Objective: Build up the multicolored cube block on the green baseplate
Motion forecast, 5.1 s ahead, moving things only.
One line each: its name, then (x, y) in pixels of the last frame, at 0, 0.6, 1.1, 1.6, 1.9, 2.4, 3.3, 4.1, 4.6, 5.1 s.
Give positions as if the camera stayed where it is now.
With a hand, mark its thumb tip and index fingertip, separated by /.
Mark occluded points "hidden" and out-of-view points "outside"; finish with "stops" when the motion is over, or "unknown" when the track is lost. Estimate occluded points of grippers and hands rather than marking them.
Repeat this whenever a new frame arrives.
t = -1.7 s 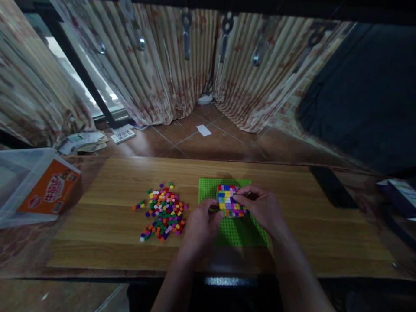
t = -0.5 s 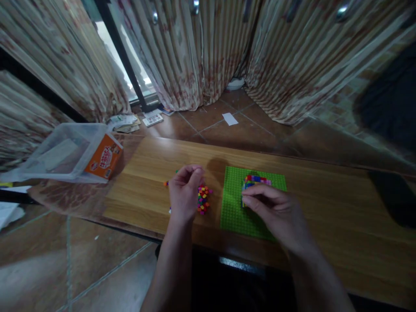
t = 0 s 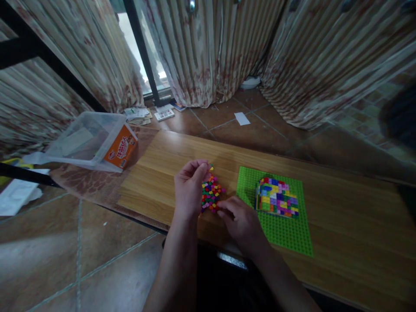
left hand: (210, 164)/(208, 165) (219, 166)/(213, 167) (230, 170)/(221, 168) (232, 170)/(225, 169) (233, 171)/(225, 170) (244, 179)/(239, 178) (244, 181)/(241, 180) (237, 175)/(233, 175) (209, 163)/(205, 163) (206, 163)/(203, 163)
right hand: (220, 210)/(215, 210) (218, 206)/(214, 210) (216, 206)/(213, 204) (220, 207)/(215, 203) (281, 186)/(273, 187) (289, 179)/(280, 178) (286, 182)/(280, 180) (310, 174)/(307, 171) (232, 194)/(223, 193) (224, 191)/(219, 194)

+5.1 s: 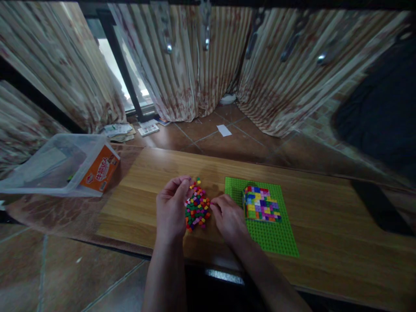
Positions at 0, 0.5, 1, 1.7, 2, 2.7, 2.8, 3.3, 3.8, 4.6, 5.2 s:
small pink brick: (211, 203) (281, 187) (267, 187) (267, 188) (267, 188) (269, 189) (269, 189) hidden hidden hidden hidden
small orange-red brick: hidden hidden hidden hidden hidden hidden hidden hidden (208, 216) (217, 210) (287, 184)
left hand: (192, 180)/(189, 180) (206, 182)/(201, 181) (214, 183)/(207, 182) (214, 183)/(208, 182) (215, 183)/(208, 182) (210, 183)/(204, 182) (208, 182)/(202, 181) (200, 182)/(198, 182) (195, 181)/(193, 180) (202, 182)/(198, 182) (212, 182)/(206, 182)
right hand: (213, 204)/(208, 208) (281, 189)/(276, 188) (271, 189)/(263, 188) (270, 189)/(263, 188) (270, 189)/(263, 189) (281, 184)/(273, 181) (284, 183)/(275, 181) (270, 189)/(267, 187) (214, 216)/(208, 217) (219, 213)/(214, 216) (290, 188)/(285, 185)

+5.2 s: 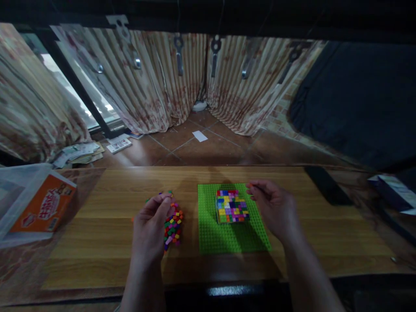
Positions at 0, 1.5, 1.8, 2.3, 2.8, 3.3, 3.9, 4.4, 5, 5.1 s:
small orange-red brick: (248, 185) (238, 190) (238, 191) hidden hidden hidden hidden hidden hidden hidden
small orange brick: hidden hidden hidden hidden hidden (179, 224) (179, 225) (251, 186) (242, 191) (242, 191)
left hand: (174, 198)/(171, 198) (178, 198)/(174, 198) (177, 198)/(173, 198) (165, 199)/(164, 198) (158, 200)/(156, 201) (130, 205)/(129, 204) (124, 207)/(121, 205) (144, 201)/(142, 198) (153, 199)/(151, 197) (153, 199)/(151, 197)
right hand: (250, 188)/(247, 185) (238, 192)/(238, 191) (241, 192)/(240, 189) (235, 194)/(234, 190) (191, 221)/(182, 221) (183, 221)/(175, 223) (181, 225)/(177, 230) (253, 188)/(251, 188) (246, 190)/(239, 191) (246, 191)/(239, 192)

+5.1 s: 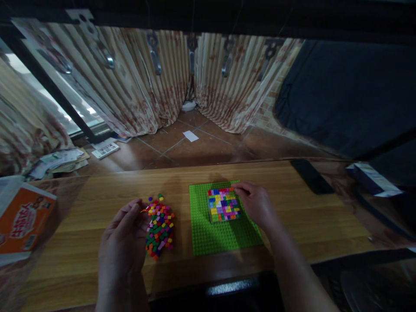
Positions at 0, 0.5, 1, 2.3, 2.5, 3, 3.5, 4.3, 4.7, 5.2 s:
small light pink brick: hidden hidden hidden (168, 246) (168, 245) (194, 213) (231, 194) (226, 193) stops
left hand: (140, 205)/(138, 204) (143, 205)/(142, 204) (143, 205)/(139, 204) (128, 210)/(127, 210) (128, 209)/(128, 210) (132, 210)/(130, 208) (138, 206)/(135, 205) stops
right hand: (237, 189)/(230, 190) (235, 189)/(230, 190) (236, 187)/(232, 186) (172, 249)/(169, 254) (174, 245)/(171, 252) (196, 212)/(191, 213) (231, 192)/(229, 194) (225, 193)/(227, 188) stops

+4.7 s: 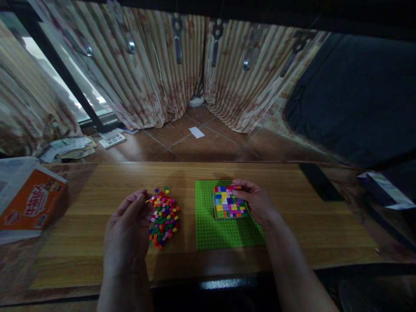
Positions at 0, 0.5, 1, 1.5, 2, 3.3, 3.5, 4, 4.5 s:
small yellow brick: hidden hidden hidden (175, 221) (176, 224) (236, 190) stops
left hand: (146, 194)/(144, 194) (147, 195)/(143, 195) (134, 199)/(132, 198) (131, 200)/(130, 199) (129, 202)/(128, 200) (144, 195)/(141, 194) stops
right hand: (232, 192)/(235, 185) (233, 191)/(235, 183) (222, 195)/(221, 189) (181, 223)/(174, 225) (178, 222)/(175, 228) (238, 190)/(235, 190) (236, 190)/(234, 190) (235, 191)/(236, 185) (234, 192)/(237, 179)

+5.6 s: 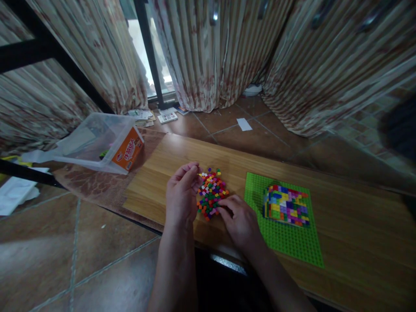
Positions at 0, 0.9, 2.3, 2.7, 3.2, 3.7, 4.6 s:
small green brick: (216, 207) (292, 184) (310, 188) (301, 190) (299, 191) hidden hidden
left hand: (202, 168)/(198, 167) (209, 167)/(204, 165) (211, 168)/(207, 166) (212, 167)/(208, 166) (214, 168)/(210, 166) (215, 167)/(209, 166) (211, 168)/(207, 168)
right hand: (220, 207)/(216, 206) (298, 189)/(291, 187) (314, 187)/(302, 187) (304, 188)/(291, 190) (302, 189)/(291, 190) (313, 185)/(303, 186) (225, 207)/(217, 205)

